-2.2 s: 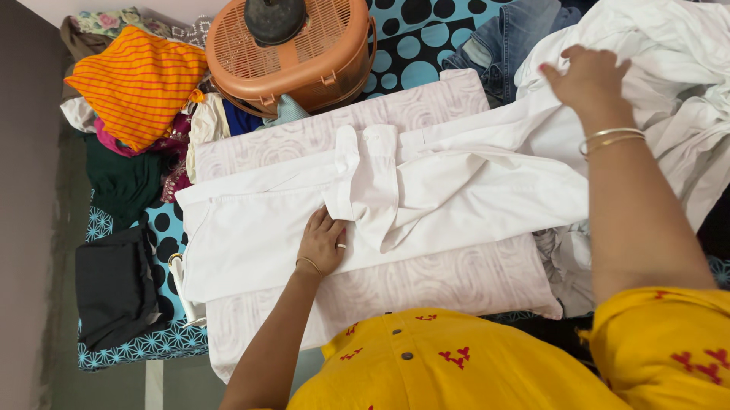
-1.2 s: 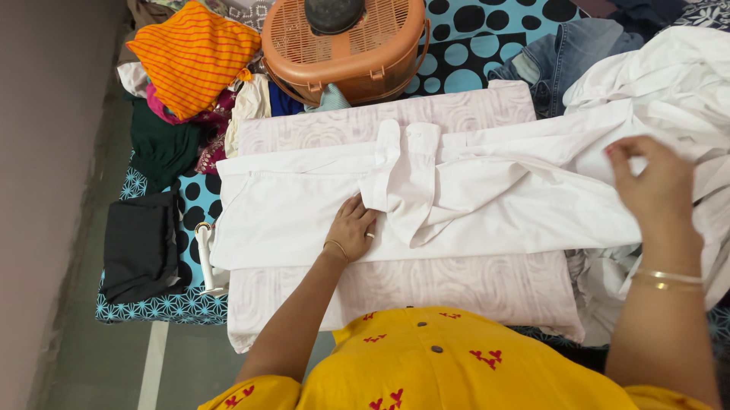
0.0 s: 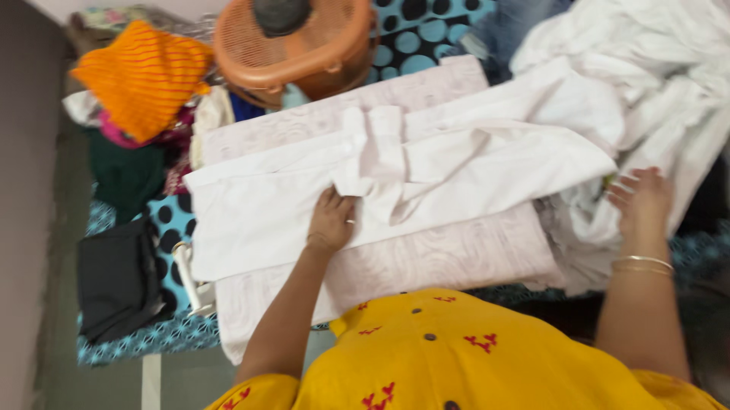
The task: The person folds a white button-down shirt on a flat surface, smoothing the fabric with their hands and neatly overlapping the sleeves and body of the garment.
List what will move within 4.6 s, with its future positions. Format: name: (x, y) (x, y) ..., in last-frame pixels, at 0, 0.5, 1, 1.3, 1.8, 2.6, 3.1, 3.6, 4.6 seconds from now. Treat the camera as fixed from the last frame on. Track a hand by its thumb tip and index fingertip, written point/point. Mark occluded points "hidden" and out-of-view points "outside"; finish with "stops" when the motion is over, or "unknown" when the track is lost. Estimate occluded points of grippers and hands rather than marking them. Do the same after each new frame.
left hand: (351, 211)/(356, 196) (350, 206)/(356, 189) (348, 207)/(353, 192) (348, 209)/(353, 193) (348, 215)/(354, 194) (276, 216)/(271, 196) (250, 208)/(234, 191) (364, 160)/(355, 163) (277, 234)/(263, 210)
right hand: (653, 165)/(635, 170) (596, 165)/(602, 159) (600, 150)/(609, 160) (616, 140)/(615, 142) (461, 183)/(471, 158) (458, 184)/(477, 152) stops

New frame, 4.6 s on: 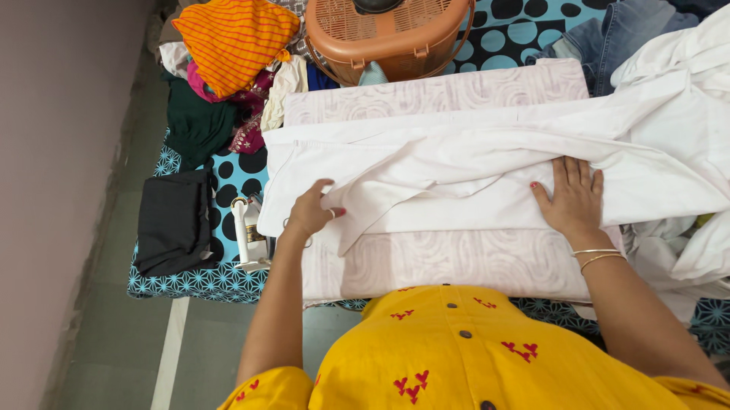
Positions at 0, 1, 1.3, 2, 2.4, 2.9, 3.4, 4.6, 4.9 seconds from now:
left hand: (337, 206)/(326, 180) (302, 201)/(303, 195) (284, 168)/(290, 136) (319, 195)/(321, 173) (329, 196)/(322, 172) (329, 199)/(322, 174) (338, 195)/(336, 166) (504, 124)/(513, 101) (453, 185)/(453, 154)
right hand: (534, 187)/(558, 157) (672, 180)/(625, 169) (650, 201)/(650, 188) (643, 183)/(651, 195) (500, 129)/(520, 123) (505, 129)/(526, 116) (612, 138)/(609, 142) (633, 185)/(637, 177) (526, 195)/(534, 161)

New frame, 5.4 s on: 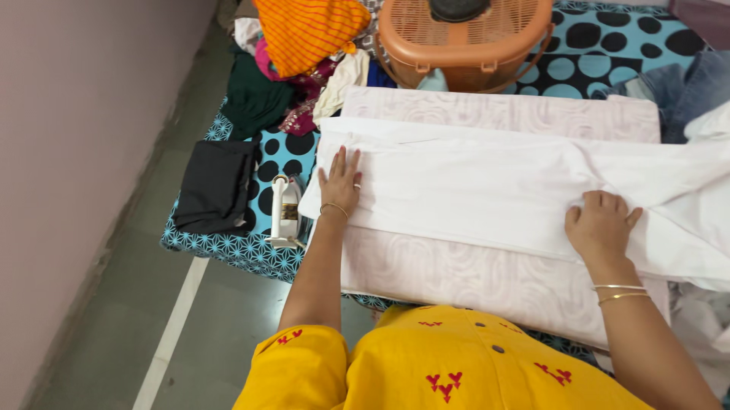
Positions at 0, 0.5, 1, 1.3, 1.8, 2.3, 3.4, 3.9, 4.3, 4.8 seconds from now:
white button-down shirt: (525, 194) (519, 198) (517, 197) (517, 197) (516, 197) (519, 196) (438, 181) (421, 183) (421, 183) (450, 182)
left hand: (357, 175)/(353, 152) (307, 163)/(311, 177) (322, 156)/(322, 155) (335, 164)/(323, 147) (335, 162)/(322, 137) (331, 158)/(311, 138) (223, 139)/(198, 119) (226, 135)/(197, 112) (229, 128)/(205, 102) (313, 108)/(297, 65)
right hand: (569, 211)/(580, 194) (489, 210)/(492, 180) (491, 212)/(492, 181) (490, 211)/(492, 181) (491, 211)/(493, 180) (491, 210)/(493, 180) (456, 219)/(452, 190) (499, 180)/(490, 160) (625, 169)/(642, 144) (468, 142)/(445, 140)

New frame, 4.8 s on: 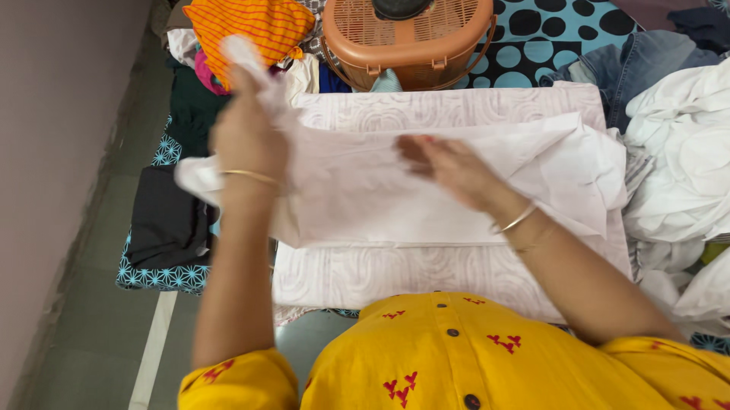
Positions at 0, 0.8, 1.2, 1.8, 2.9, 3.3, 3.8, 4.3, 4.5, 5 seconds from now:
white button-down shirt: (416, 186) (445, 179) (501, 165) (448, 176) (458, 180) stops
left hand: (268, 124)/(244, 81) (432, 266)/(446, 239) (427, 216)/(431, 190) (376, 198)/(375, 176) (379, 224)/(378, 215) (384, 264)/(389, 243) (405, 226)/(405, 198) (404, 226)/(406, 200) (404, 226)/(405, 201) (401, 177)/(394, 149)
right hand: (430, 144)/(407, 143) (414, 176)/(411, 157) (559, 143)/(557, 117) (521, 177)/(516, 153) (541, 183)/(542, 167) (513, 229)/(502, 214) (493, 206)/(515, 182) (560, 190)/(583, 166) (547, 176)/(589, 144) (472, 165)/(478, 136)

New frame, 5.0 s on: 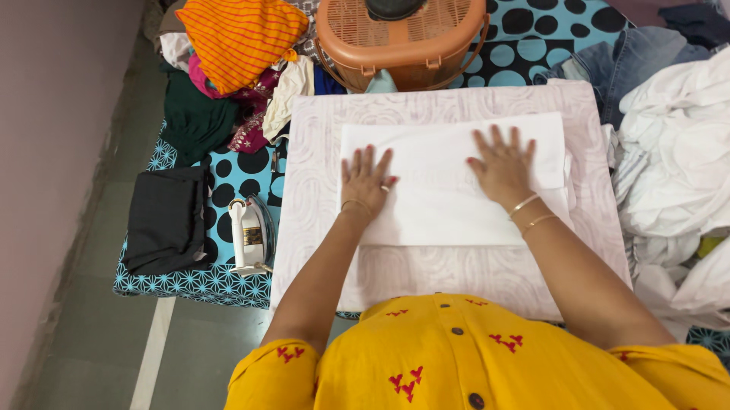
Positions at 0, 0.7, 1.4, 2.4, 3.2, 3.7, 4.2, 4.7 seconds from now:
white button-down shirt: (452, 182) (449, 188) (499, 221) (454, 188) stops
left hand: (396, 176)/(388, 149) (348, 153)/(331, 143) (443, 261)/(472, 252) (344, 211)/(360, 203) (359, 213)/(365, 198) stops
right hand: (466, 163)/(471, 134) (534, 151)/(557, 134) (510, 146)/(489, 149) (610, 139)/(616, 134) (518, 184)/(523, 177) (537, 171)/(542, 174) (502, 127)/(504, 129) (521, 146)/(537, 145)

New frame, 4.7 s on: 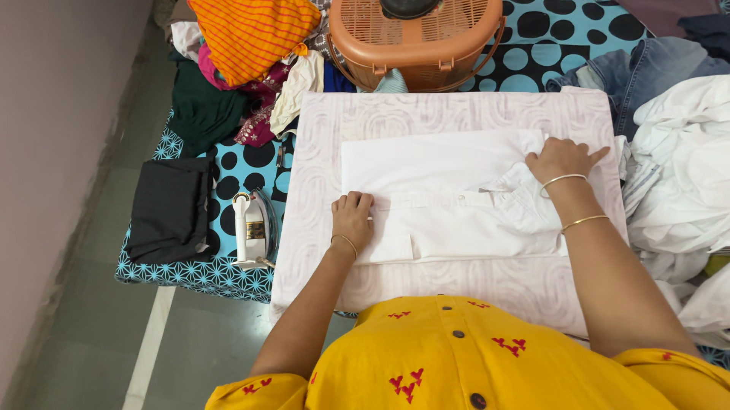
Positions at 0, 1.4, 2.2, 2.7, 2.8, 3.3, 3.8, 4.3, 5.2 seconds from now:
left hand: (366, 219)/(372, 203) (382, 199)/(379, 175) stops
right hand: (531, 156)/(548, 155) (447, 188)/(452, 160) (472, 186)/(481, 156) (473, 185)/(482, 156) (473, 185)/(482, 156) (473, 185)/(482, 156) (473, 185)/(482, 156) (583, 181)/(581, 175) (551, 252)/(561, 242)

